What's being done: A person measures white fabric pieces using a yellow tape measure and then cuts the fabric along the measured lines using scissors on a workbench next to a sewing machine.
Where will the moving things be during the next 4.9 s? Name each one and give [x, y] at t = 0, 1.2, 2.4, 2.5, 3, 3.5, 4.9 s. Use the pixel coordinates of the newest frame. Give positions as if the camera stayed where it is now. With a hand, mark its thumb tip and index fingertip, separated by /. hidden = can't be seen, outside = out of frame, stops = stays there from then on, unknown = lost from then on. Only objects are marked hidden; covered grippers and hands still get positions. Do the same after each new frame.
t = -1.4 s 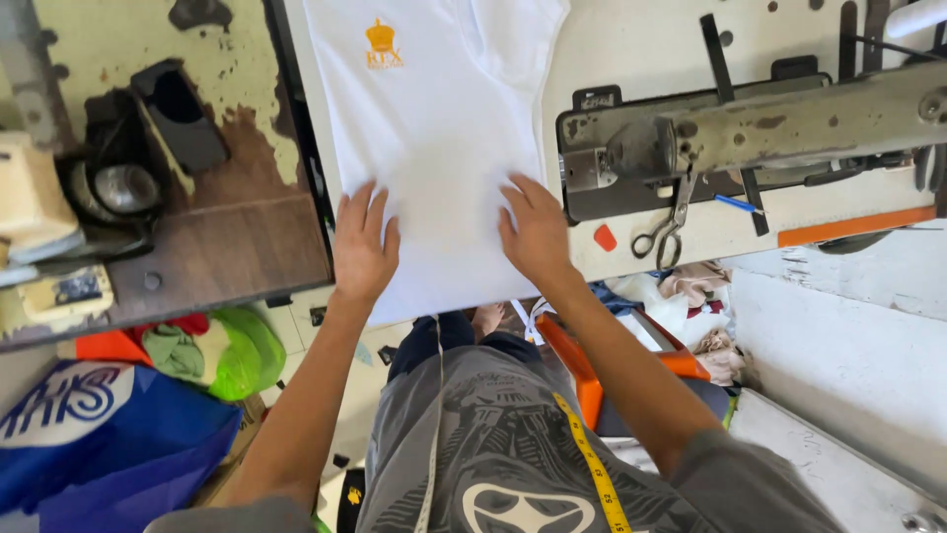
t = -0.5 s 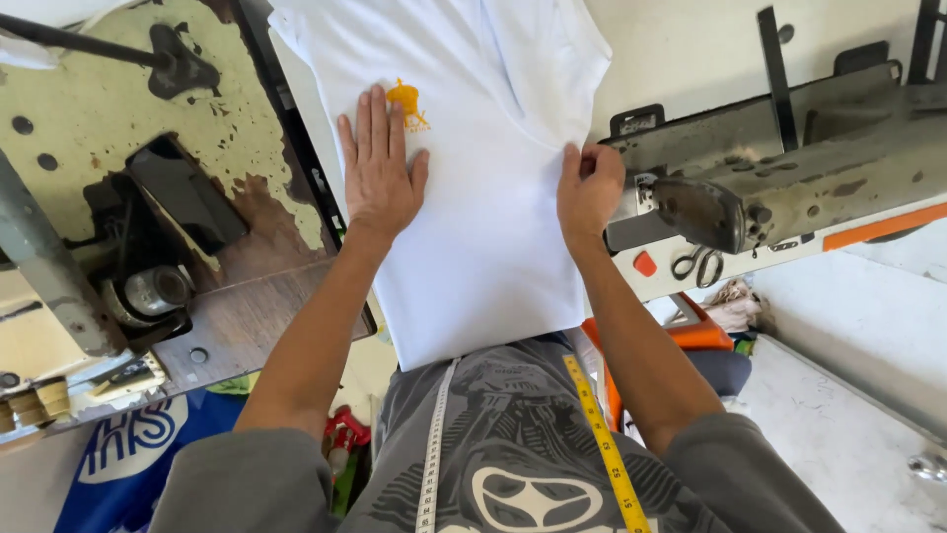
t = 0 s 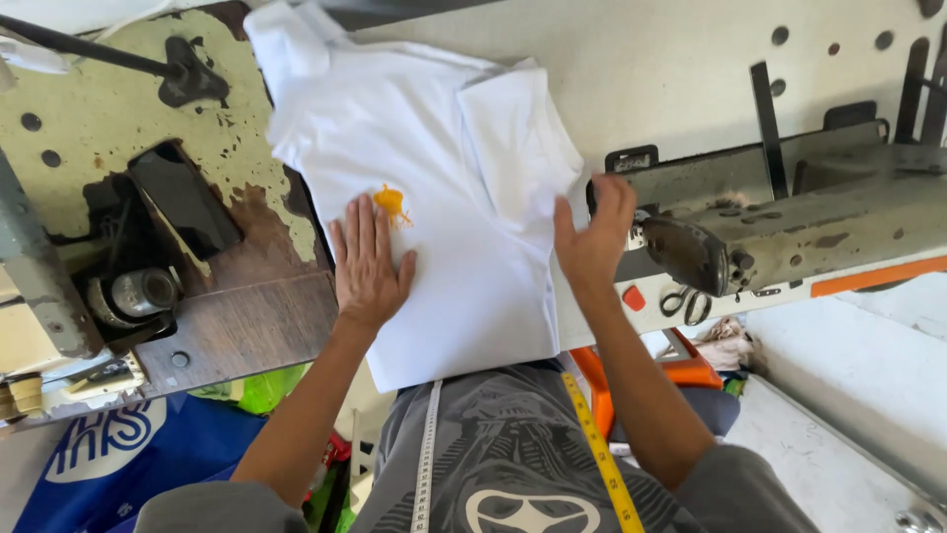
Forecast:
left hand: [415, 254]/[382, 207] [475, 93]/[471, 92] [347, 66]/[318, 45] [331, 59]/[313, 71] [195, 35]/[215, 29] [272, 55]/[277, 69] [492, 153]/[488, 98]
right hand: [557, 202]/[590, 180] [609, 158]/[624, 150] [480, 147]/[490, 98] stops

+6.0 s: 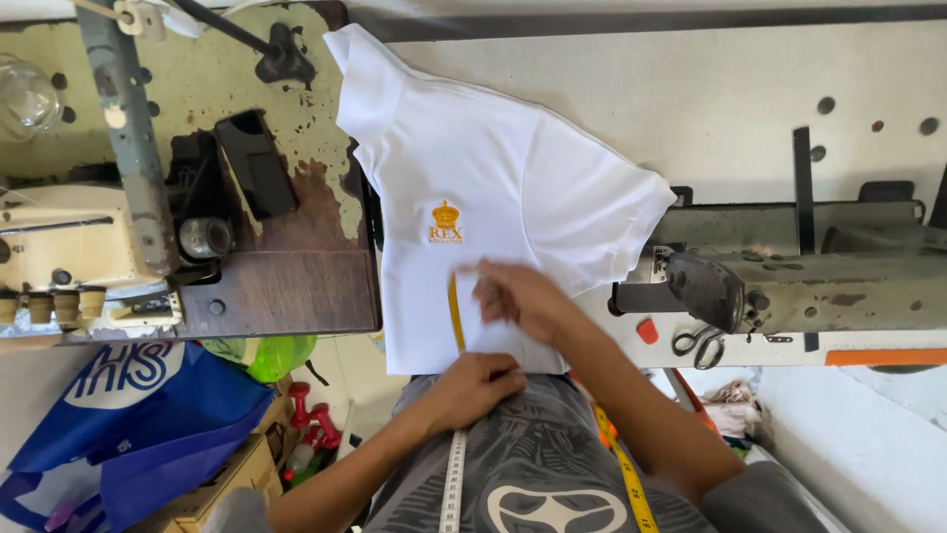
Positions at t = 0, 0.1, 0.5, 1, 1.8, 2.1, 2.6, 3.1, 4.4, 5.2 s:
yellow and white tape measure: [457, 326] [519, 281] [538, 239] [485, 204] [486, 182] [473, 188] [462, 124] [502, 134] [500, 141] [483, 125]
left hand: [524, 381]/[504, 390] [521, 374]/[519, 379] [497, 220]/[487, 204] [408, 93]/[406, 75] [403, 101]/[396, 77] [379, 73]/[383, 64] [400, 65]/[393, 72] [401, 62]/[396, 67] [405, 72]/[400, 67] [542, 144]/[535, 119]
right hand: [484, 261]/[464, 279] [500, 204]/[486, 205] [515, 112]/[503, 118] [438, 88]/[436, 97] [449, 78]/[444, 88] [441, 82]/[437, 94] [472, 88]/[464, 92] [531, 101]/[536, 99] [534, 108]/[541, 95] [593, 291]/[594, 277]

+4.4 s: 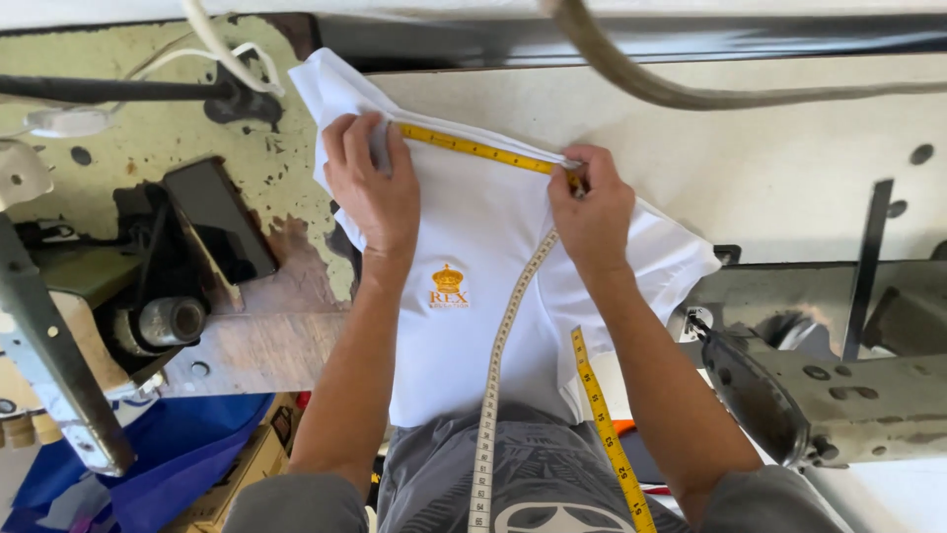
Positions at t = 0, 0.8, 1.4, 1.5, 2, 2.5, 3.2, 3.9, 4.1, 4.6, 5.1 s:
white polo shirt with gold logo: [491, 278] [491, 278] [491, 278] [491, 278] [491, 278] [491, 278] [491, 278] [491, 278] [491, 278] [499, 262] [499, 260]
yellow and white tape measure: [511, 158] [518, 159] [534, 157] [533, 155] [505, 147] [517, 158] [479, 320] [473, 305] stops
red tailor's chalk: hidden [723, 419] [639, 399] [622, 358] [530, 156] [574, 122] [643, 414] hidden hidden hidden hidden
metal scissors: hidden hidden [722, 412] [722, 412] [722, 412] [722, 412] [722, 412] [730, 399] [745, 432] hidden hidden
left hand: [398, 131]/[391, 129] [572, 232]/[563, 195] [542, 211]/[553, 184] [541, 209]/[550, 182] [531, 209]/[542, 179] [534, 215]/[545, 184] [482, 399]/[474, 395] [559, 223]/[564, 173] [559, 202]/[566, 163] [562, 144]/[556, 146] [564, 130]/[562, 121]
right hand: [561, 167]/[570, 154] [622, 395]/[624, 381] [633, 397]/[642, 397] [619, 355]/[622, 356] [534, 153]/[538, 165] [581, 128]/[576, 145] [648, 422]/[647, 420] [774, 410]/[774, 412] [737, 431]/[754, 424] [582, 165]/[589, 153] [575, 146]/[590, 131]

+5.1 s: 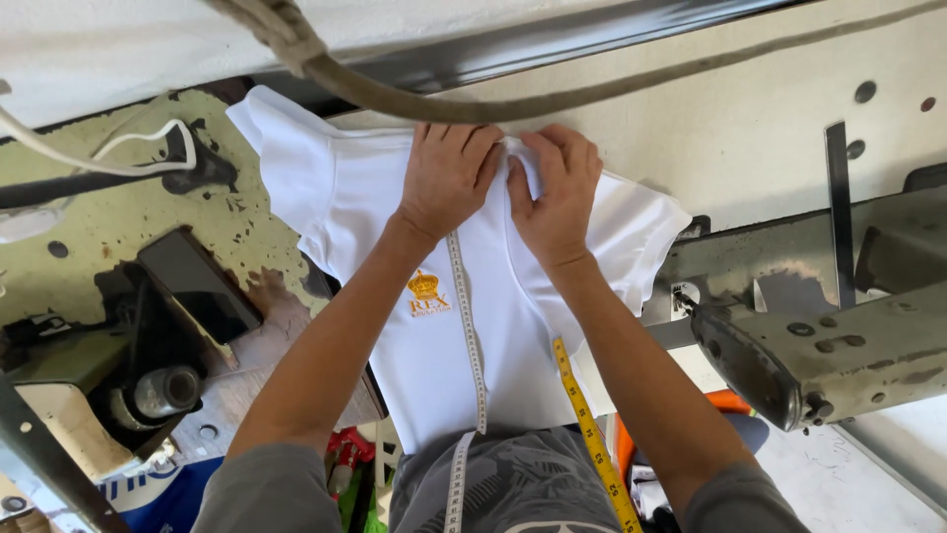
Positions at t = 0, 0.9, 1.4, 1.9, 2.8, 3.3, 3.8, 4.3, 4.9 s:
white polo shirt with gold logo: [476, 278] [469, 297] [478, 248] [472, 271] [502, 269] [472, 284] [473, 296] [473, 297] [476, 288]
left hand: [502, 145]/[498, 136] [492, 155]/[483, 148] [491, 157]/[476, 154] [506, 158]/[492, 156] [518, 136]/[498, 142] [493, 152]/[478, 159] [495, 160]/[480, 169] [496, 159]/[483, 167] [500, 152]/[484, 153]
right hand: [516, 158]/[526, 142] [552, 181]/[560, 160] outside outside unknown

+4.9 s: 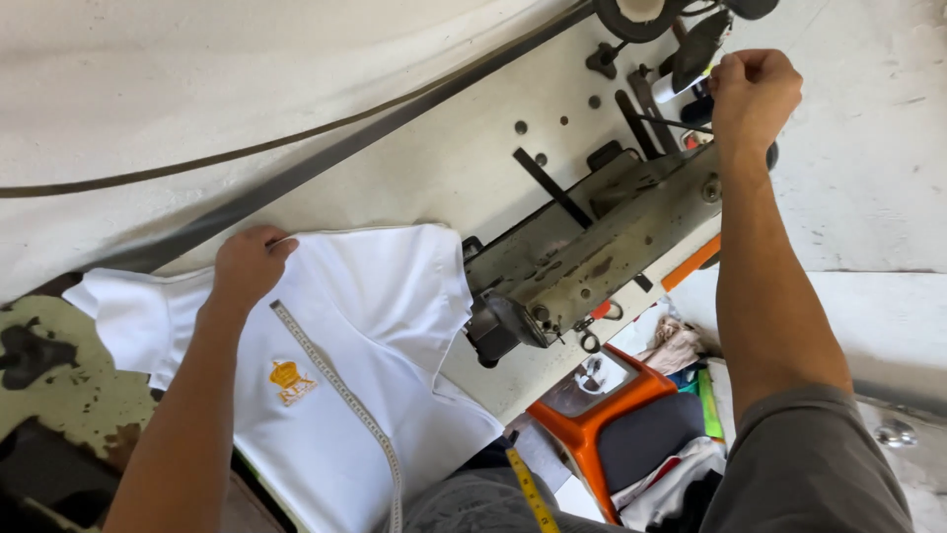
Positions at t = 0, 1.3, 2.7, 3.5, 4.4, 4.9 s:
white polo shirt with gold logo: [337, 363] [302, 364] [308, 363] [294, 338] [294, 338] [345, 327]
left hand: [293, 245]/[286, 252] [290, 253]/[297, 253] [290, 252]/[289, 246] [311, 305]/[287, 267] [354, 325]/[344, 293] [437, 291]/[420, 256]
right hand: [733, 60]/[726, 63] [302, 271]/[306, 275] [303, 269]/[309, 273] [357, 284]/[365, 240] [387, 352]/[393, 311] [484, 399]/[492, 417]

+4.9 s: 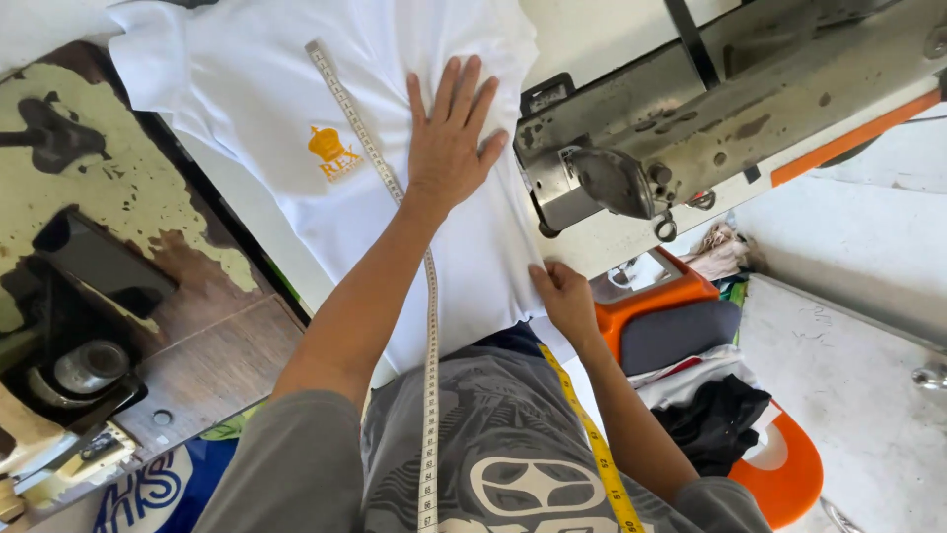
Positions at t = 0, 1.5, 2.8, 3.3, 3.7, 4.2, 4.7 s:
white polo shirt with gold logo: [392, 155] [404, 224] [374, 176] [376, 176] [375, 170] [392, 191] [392, 222]
yellow and white tape measure: [388, 175] outside [383, 445] stops
left hand: [508, 131]/[495, 79] [396, 437]/[396, 425] [387, 130]/[379, 122] [412, 178]/[409, 174] [408, 204]/[445, 188] [469, 228]/[491, 211] [497, 279]/[497, 248]
right hand: [534, 266]/[537, 287] [544, 295]/[543, 263] [480, 91]/[534, 63] [503, 93]/[529, 87] [492, 74]/[519, 71] [474, 89]/[498, 78] [469, 137]/[488, 107]

